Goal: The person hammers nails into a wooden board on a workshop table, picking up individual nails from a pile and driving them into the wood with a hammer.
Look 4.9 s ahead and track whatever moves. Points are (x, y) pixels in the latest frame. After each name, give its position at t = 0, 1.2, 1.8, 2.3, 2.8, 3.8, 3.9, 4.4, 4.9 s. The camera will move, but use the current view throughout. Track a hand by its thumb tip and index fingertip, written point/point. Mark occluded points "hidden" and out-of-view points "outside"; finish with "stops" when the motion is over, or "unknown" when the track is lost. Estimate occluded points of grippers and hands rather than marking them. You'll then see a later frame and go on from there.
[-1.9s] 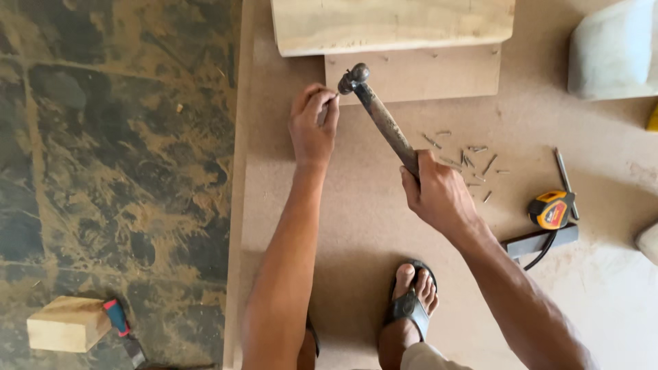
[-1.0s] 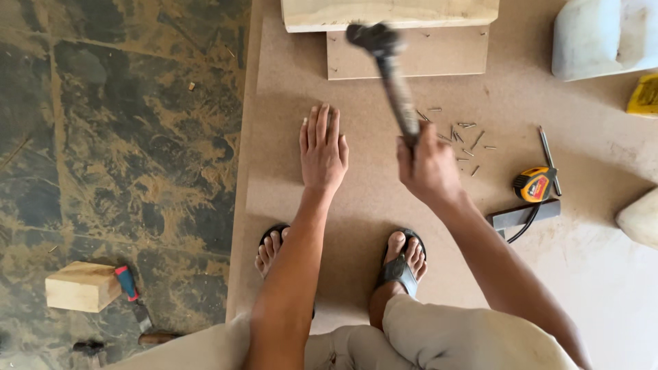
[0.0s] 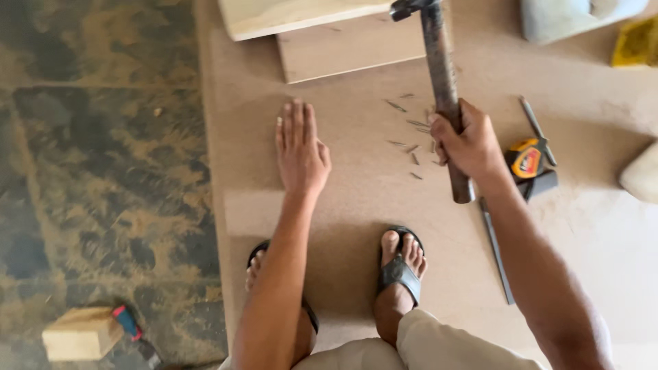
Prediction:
ball-peen hammer: (443, 82) (491, 117) (491, 125) (492, 124) (493, 125) (490, 117) (489, 116) (488, 113) (485, 122)
left hand: (317, 137)/(304, 104) (407, 157)/(415, 143) (432, 156)/(439, 142) (443, 135)/(444, 128) (423, 138)/(422, 132) (419, 155)/(430, 136) (423, 171)/(432, 159) (421, 174)/(424, 164) (408, 105)/(406, 100)
right hand: (433, 118)/(440, 122) (482, 119)/(477, 138) (481, 119)/(475, 139) (482, 118)/(475, 139) (482, 118)/(478, 138) (480, 127)/(503, 113) (478, 126)/(502, 112) (477, 124)/(499, 111) (472, 135)/(484, 138)

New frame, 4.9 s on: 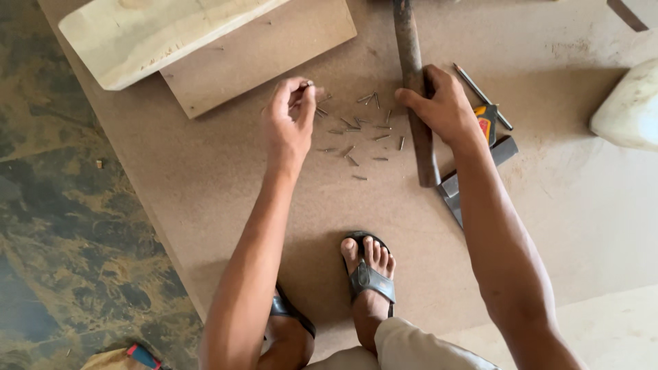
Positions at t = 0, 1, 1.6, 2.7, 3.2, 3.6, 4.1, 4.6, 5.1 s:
ball-peen hammer: (412, 77) (420, 65) (400, 61) (426, 54) (462, 64) (401, 67) (406, 63) (421, 68) (413, 76)
small steel nail: (307, 84) (340, 29) (341, 32) (347, 23) stops
left hand: (313, 88)/(311, 83) (344, 30)/(336, 26) (342, 32)/(336, 28) (327, 89)/(329, 62) (318, 86)/(326, 71) (310, 86)/(321, 71) (306, 74)/(319, 62) (320, 108)/(341, 105) (284, 117)/(290, 96)
right hand: (400, 96)/(418, 94) (419, 114)/(424, 113) (412, 116)/(425, 99) (418, 117)/(436, 103) (424, 130)/(441, 122) (401, 112)/(417, 106) (407, 109)/(417, 104) (413, 77)/(413, 97) (411, 74)/(434, 76)

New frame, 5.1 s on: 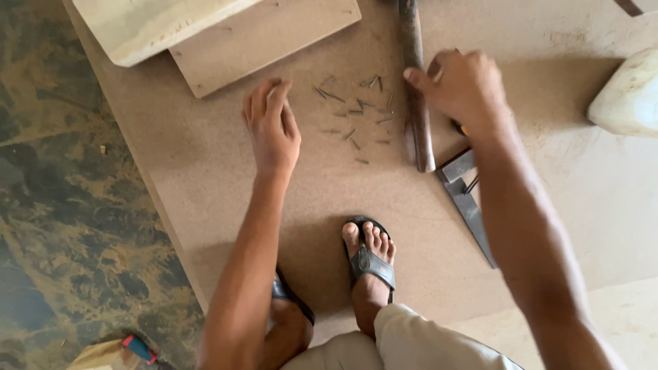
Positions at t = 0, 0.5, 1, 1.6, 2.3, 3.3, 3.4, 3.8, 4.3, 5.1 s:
ball-peen hammer: (413, 67) (398, 59) (398, 59) (398, 59) (399, 54) (394, 58) (393, 59) (395, 56) (398, 57) (366, 44)
small steel nail: hidden hidden hidden hidden hidden hidden hidden (314, 114) (273, 26) (277, 21)
left hand: (285, 106)/(292, 85) (278, 121)/(273, 88) (270, 118)/(262, 86) (241, 138)/(236, 112) (227, 131)/(222, 116) (315, 128)/(307, 121) (320, 128)/(314, 120) (320, 118)/(324, 108) (280, 32)/(277, 29) (285, 29)/(279, 27)
right hand: (411, 66)/(433, 69) outside outside (330, 89)/(322, 82) (400, 75)/(395, 60) (391, 73)/(392, 70) (390, 74)/(390, 70) (393, 76)/(392, 72) (396, 81)/(393, 75) (388, 99)/(400, 80)

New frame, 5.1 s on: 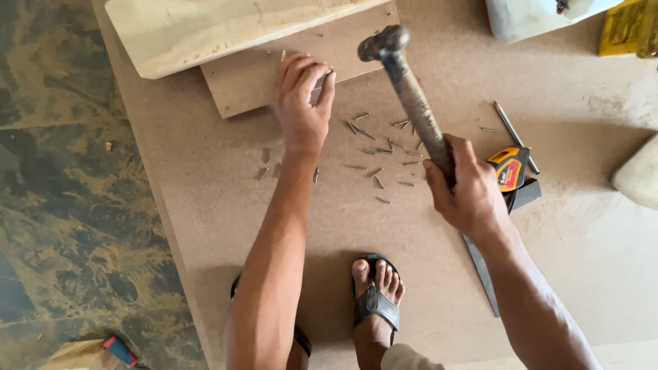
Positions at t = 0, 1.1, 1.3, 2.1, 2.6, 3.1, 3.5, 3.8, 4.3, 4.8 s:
ball-peen hammer: (418, 111) (416, 116) (486, 152) (385, 127) (399, 110) (397, 124) (400, 126) (401, 128) (407, 132) (409, 136)
small steel nail: hidden hidden hidden hidden hidden (266, 167) (266, 167) (264, 148) (274, 131) (284, 113)
left hand: (333, 74)/(328, 71) (324, 89)/(319, 77) (320, 113)/(311, 81) (316, 125)/(315, 85) (307, 125)/(315, 84) (247, 163)/(249, 155) (259, 165)/(258, 156) (265, 151)/(260, 142) (274, 136)/(273, 130) (285, 115)/(283, 111)
right hand: (429, 162)/(442, 145) (420, 173)/(438, 151) (430, 174)/(453, 163) (401, 182)/(417, 163) (403, 153)/(419, 142) (396, 161)/(407, 162) (395, 161)/(404, 164) (397, 161)/(406, 164) (399, 162)/(408, 166) (403, 167)/(410, 170)

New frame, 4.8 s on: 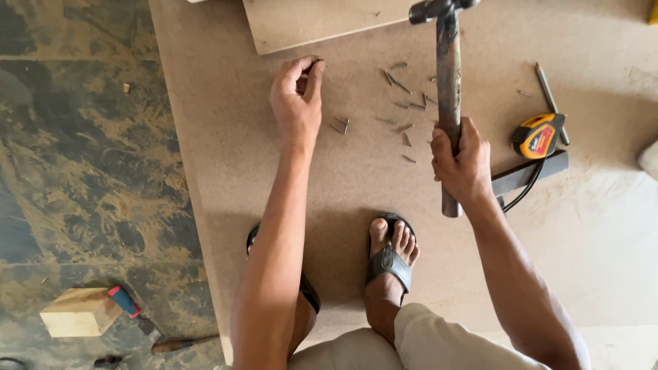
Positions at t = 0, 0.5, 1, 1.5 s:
ball-peen hammer: (448, 98) (452, 99) (449, 94) (424, 86)
small steel nail: (320, 61) (317, 26) stops
left hand: (320, 63)/(318, 60) (317, 32)/(315, 22) (316, 32)/(314, 25) (319, 35)/(314, 29)
right hand: (435, 131)/(440, 136) (438, 135)/(443, 140) (437, 133)/(441, 137) (424, 132)/(434, 122)

